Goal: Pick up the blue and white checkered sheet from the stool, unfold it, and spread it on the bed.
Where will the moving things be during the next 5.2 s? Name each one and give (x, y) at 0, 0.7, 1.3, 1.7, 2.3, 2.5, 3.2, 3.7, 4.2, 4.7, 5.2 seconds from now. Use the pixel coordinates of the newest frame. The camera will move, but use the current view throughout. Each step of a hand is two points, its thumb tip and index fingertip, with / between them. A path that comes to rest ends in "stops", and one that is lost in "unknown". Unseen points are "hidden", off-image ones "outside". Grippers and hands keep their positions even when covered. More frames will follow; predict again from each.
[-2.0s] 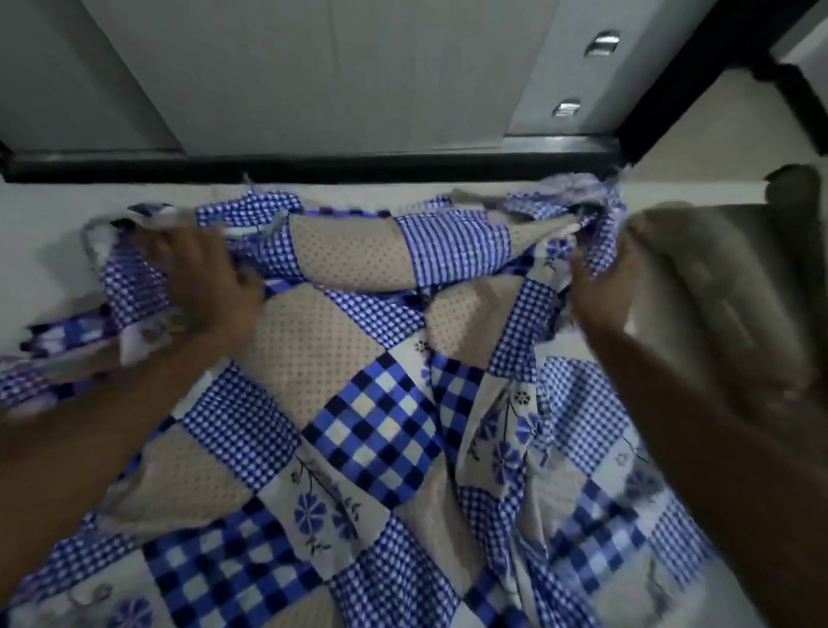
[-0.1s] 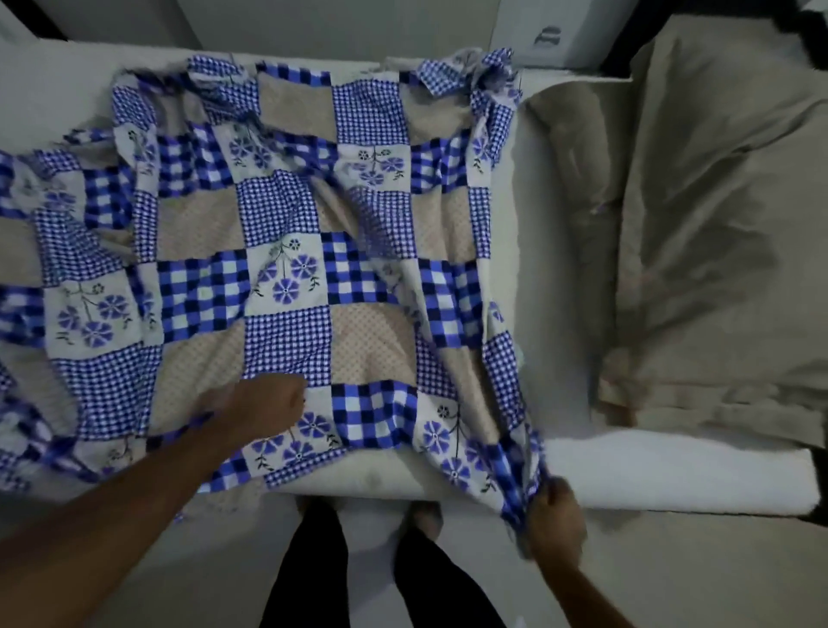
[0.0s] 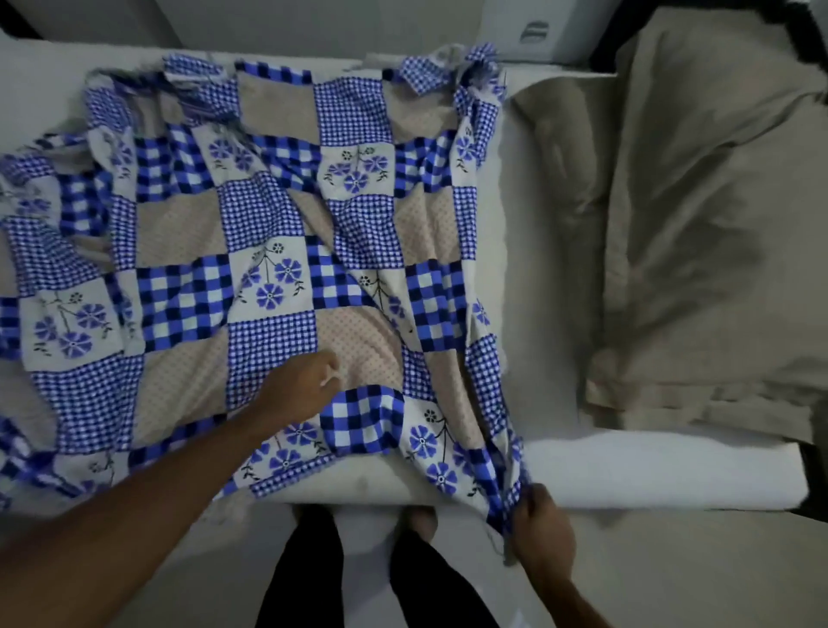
blue and white checkered sheet: (252, 278) (296, 231) (274, 236) (277, 239) (307, 225) (316, 228) (335, 262) (332, 282) (379, 302) (383, 316) (351, 310)
left hand: (336, 375)/(331, 374) (431, 224)/(409, 220) (384, 220)/(370, 213) (395, 256)/(392, 250) (465, 207)/(460, 215) (482, 228)/(475, 236) (558, 355)/(550, 375) (543, 459)/(544, 452) (551, 477)/(533, 427) (567, 541)/(565, 534) (340, 471)/(335, 431)
right hand: (524, 499)/(522, 503) (407, 316)/(404, 290) (456, 196)/(459, 213) unknown

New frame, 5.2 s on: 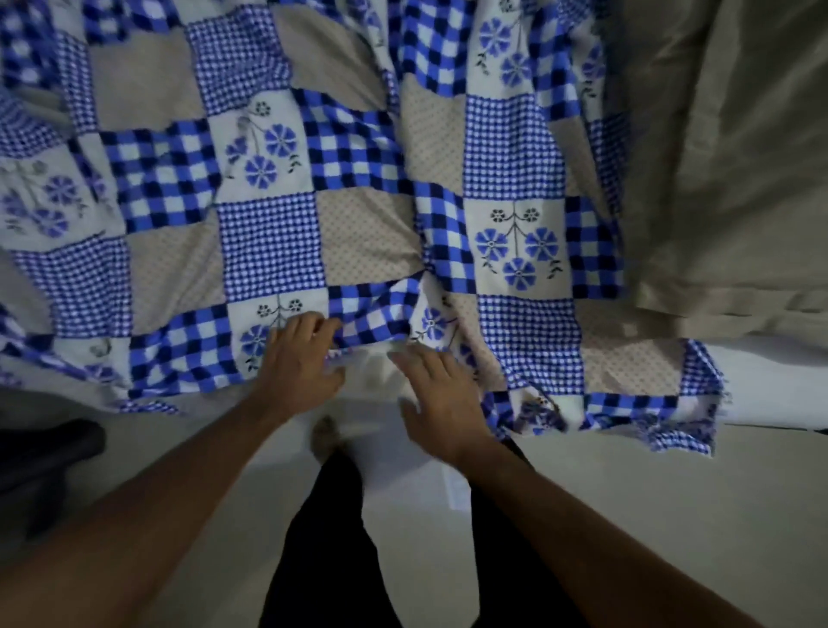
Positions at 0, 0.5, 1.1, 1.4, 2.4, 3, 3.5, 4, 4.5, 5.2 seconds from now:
blue and white checkered sheet: (343, 194) (255, 236) (258, 255) (275, 253) (61, 223) outside outside outside outside outside
left hand: (337, 373)/(331, 332) (259, 393)/(280, 393) (267, 378)/(253, 373) (255, 414)/(263, 413) outside outside outside outside outside outside
right hand: (406, 402)/(396, 353) (405, 377)/(407, 381) (369, 393)/(370, 391) (406, 419)/(417, 426) outside outside outside outside outside outside

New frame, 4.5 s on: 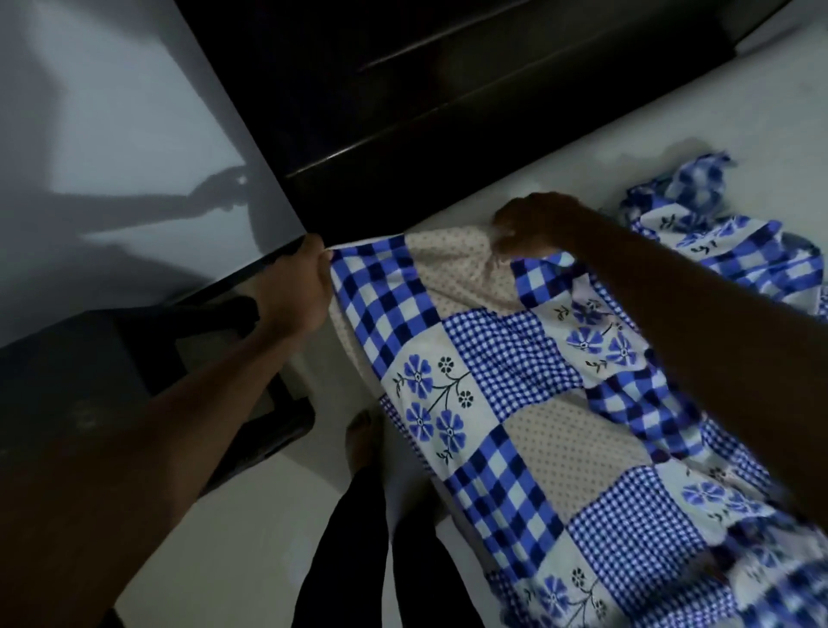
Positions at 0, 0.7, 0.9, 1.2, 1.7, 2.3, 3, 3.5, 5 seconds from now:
blue and white checkered sheet: (595, 414) (625, 402) (628, 383) (640, 363) (659, 364) (671, 352) (711, 344) (701, 294) (682, 248)
left hand: (319, 249)/(314, 252) (478, 177)/(477, 173) (449, 181)/(447, 173) (499, 181)/(498, 135) (591, 95)/(580, 110) (586, 141)/(606, 93) (674, 189)/(665, 178) outside (809, 56)/(813, 26)
right hand: (495, 245)/(496, 216) (507, 193)/(511, 185) (593, 206)/(604, 212) (592, 109)/(594, 106) (660, 212)/(673, 200) (742, 146)/(762, 128) (688, 209)/(693, 200) outside outside

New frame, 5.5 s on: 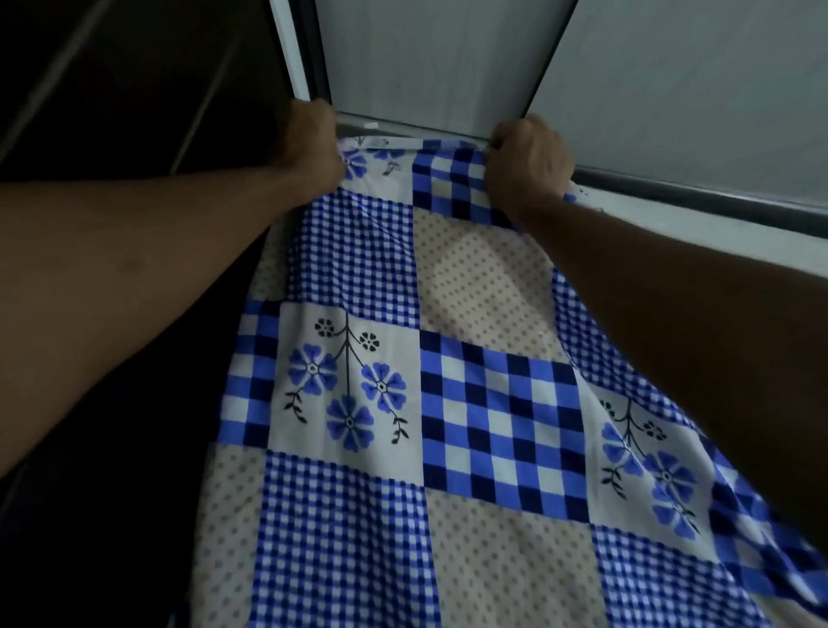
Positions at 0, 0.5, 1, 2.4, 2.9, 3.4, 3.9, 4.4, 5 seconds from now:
blue and white checkered sheet: (453, 427) (445, 390) (453, 392) (573, 391) (563, 389) (533, 409) (488, 451) (518, 542) outside
left hand: (326, 160)/(316, 148) (325, 155)/(324, 149) (446, 161)/(435, 150) (554, 170)/(516, 177) (536, 168)/(497, 190) (485, 285)/(457, 246) (428, 283)/(398, 225) (256, 618)/(236, 565) outside
right hand: (512, 145)/(505, 145) (477, 148)/(474, 166) (463, 156)/(462, 186) (722, 131)/(716, 113) (595, 190)/(606, 194) (614, 191)/(607, 194) (500, 266)/(524, 225) (372, 463)/(391, 408) outside

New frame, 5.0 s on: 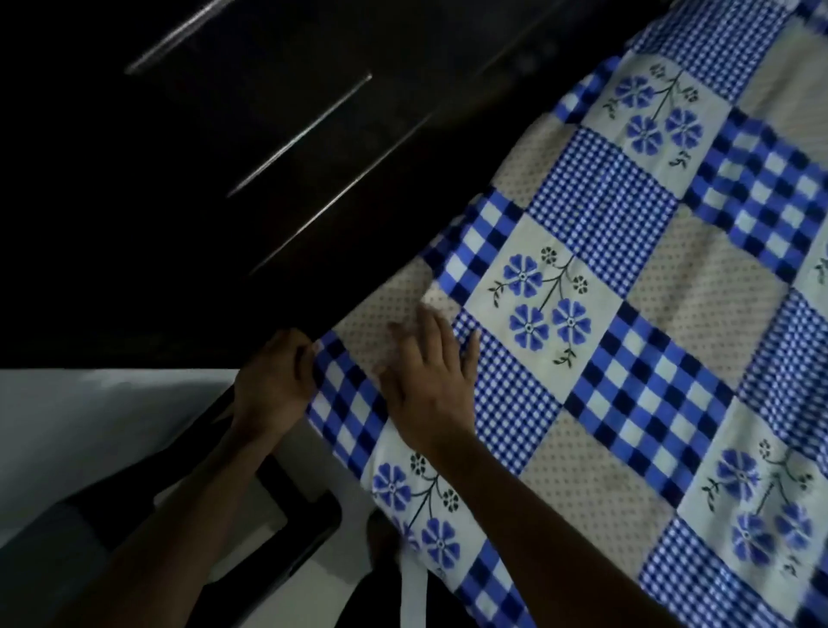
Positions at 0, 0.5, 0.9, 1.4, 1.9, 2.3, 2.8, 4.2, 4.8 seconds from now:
blue and white checkered sheet: (621, 363) (592, 382) (565, 388) (584, 410) (725, 522) outside outside outside outside
left hand: (300, 346)/(297, 358) (283, 352)/(291, 362) (284, 413)/(301, 416) (276, 408)/(285, 407) (409, 407)/(397, 382) outside/(793, 588) outside outside outside
right hand: (385, 367)/(399, 328) (346, 374)/(357, 331) (332, 368)/(345, 325) (358, 436)/(378, 387) (464, 489)/(467, 453) outside outside outside outside

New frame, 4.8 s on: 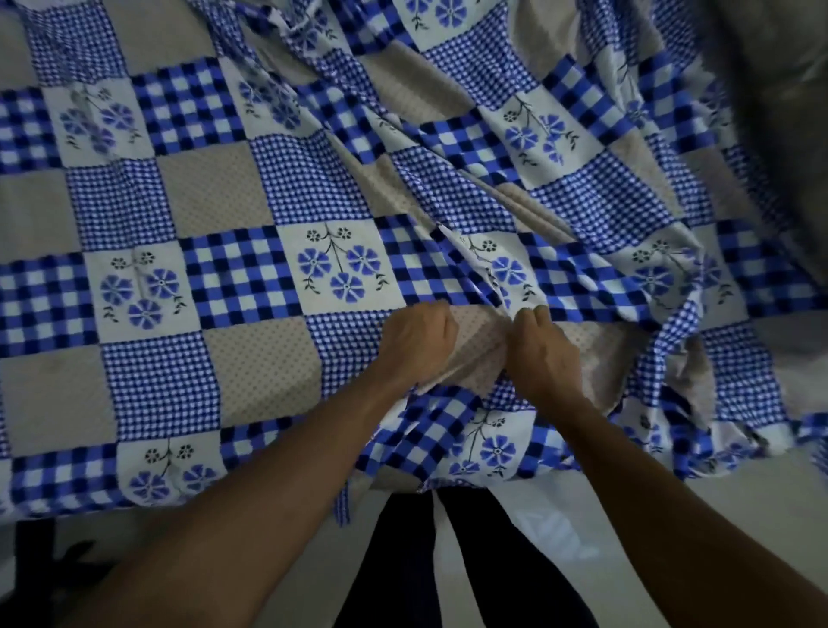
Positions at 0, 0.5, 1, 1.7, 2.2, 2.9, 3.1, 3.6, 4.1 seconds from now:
blue and white checkered sheet: (388, 246) (499, 219) (607, 221) (674, 170) (518, 158) (512, 152) (527, 125) (521, 106) (513, 107)
left hand: (447, 308)/(437, 329) (607, 308)/(569, 323) (661, 312)/(677, 333) (684, 184)/(685, 211) (614, 86)/(575, 101) (501, 4)/(479, 18) outside outside outside
right hand: (520, 329)/(521, 332) (710, 299)/(739, 286) (811, 367)/(815, 359) outside (661, 2)/outside outside outside outside outside

